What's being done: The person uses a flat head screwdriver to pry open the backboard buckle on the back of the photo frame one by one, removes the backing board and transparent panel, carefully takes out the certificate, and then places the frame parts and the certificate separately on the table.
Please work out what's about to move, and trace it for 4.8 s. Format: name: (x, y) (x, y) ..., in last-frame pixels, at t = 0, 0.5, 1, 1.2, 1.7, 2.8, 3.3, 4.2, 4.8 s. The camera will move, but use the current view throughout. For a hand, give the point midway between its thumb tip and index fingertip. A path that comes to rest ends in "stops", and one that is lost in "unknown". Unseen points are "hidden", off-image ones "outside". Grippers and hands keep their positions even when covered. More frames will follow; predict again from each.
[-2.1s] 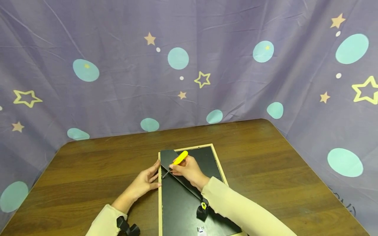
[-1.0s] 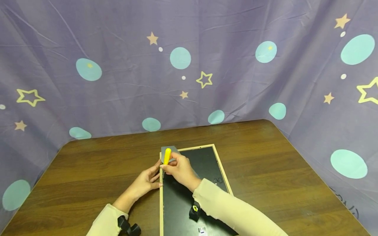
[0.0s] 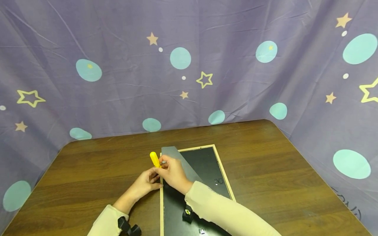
yellow-handled screwdriver: (156, 161) (161, 160) (171, 161) (171, 160) (173, 159) (164, 160) (157, 161) (175, 157) (191, 144)
right hand: (151, 168) (154, 166) (159, 164) (160, 164) (161, 163) (156, 166) (152, 167) (165, 161) (183, 150)

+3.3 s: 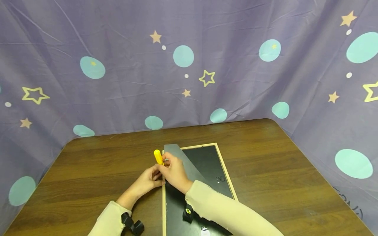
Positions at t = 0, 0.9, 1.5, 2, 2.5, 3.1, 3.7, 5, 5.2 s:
yellow-handled screwdriver: (159, 159) (177, 155) (193, 143) (219, 140) (236, 144) (250, 145) (258, 160) (258, 182) (258, 182)
right hand: (154, 165) (166, 159) (185, 148) (211, 144) (232, 148) (247, 149) (257, 162) (261, 180) (260, 178)

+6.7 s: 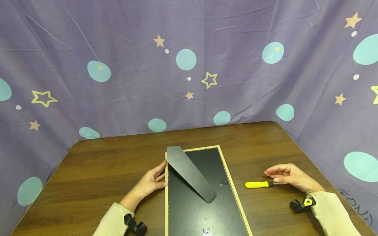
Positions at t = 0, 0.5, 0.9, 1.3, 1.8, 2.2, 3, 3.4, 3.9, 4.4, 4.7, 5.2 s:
right hand: (267, 176) (268, 174) (268, 173) (267, 172) (261, 171) (255, 172) (225, 173) (207, 173) (195, 174) (195, 181) stops

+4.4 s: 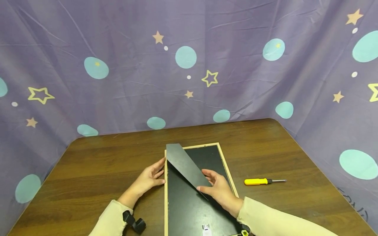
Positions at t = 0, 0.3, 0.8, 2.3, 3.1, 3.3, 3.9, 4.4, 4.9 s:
black backing board with stand: (200, 190) (200, 189) (201, 189) (209, 182) stops
right hand: (195, 179) (194, 182) (195, 180) (205, 172) (205, 172) (208, 171) (229, 170) (232, 174) (232, 173)

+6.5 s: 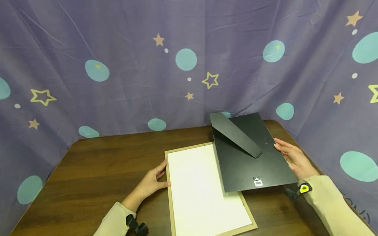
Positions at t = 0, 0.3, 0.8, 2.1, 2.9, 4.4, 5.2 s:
right hand: (272, 142) (274, 140) (274, 139) (274, 145) (274, 146) (245, 150) (202, 193)

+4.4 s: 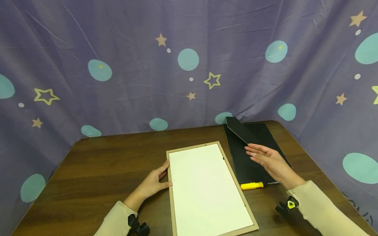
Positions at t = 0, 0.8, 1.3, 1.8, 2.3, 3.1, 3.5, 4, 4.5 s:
right hand: (246, 150) (204, 192) (185, 212) (180, 215) (178, 217) (179, 220) stops

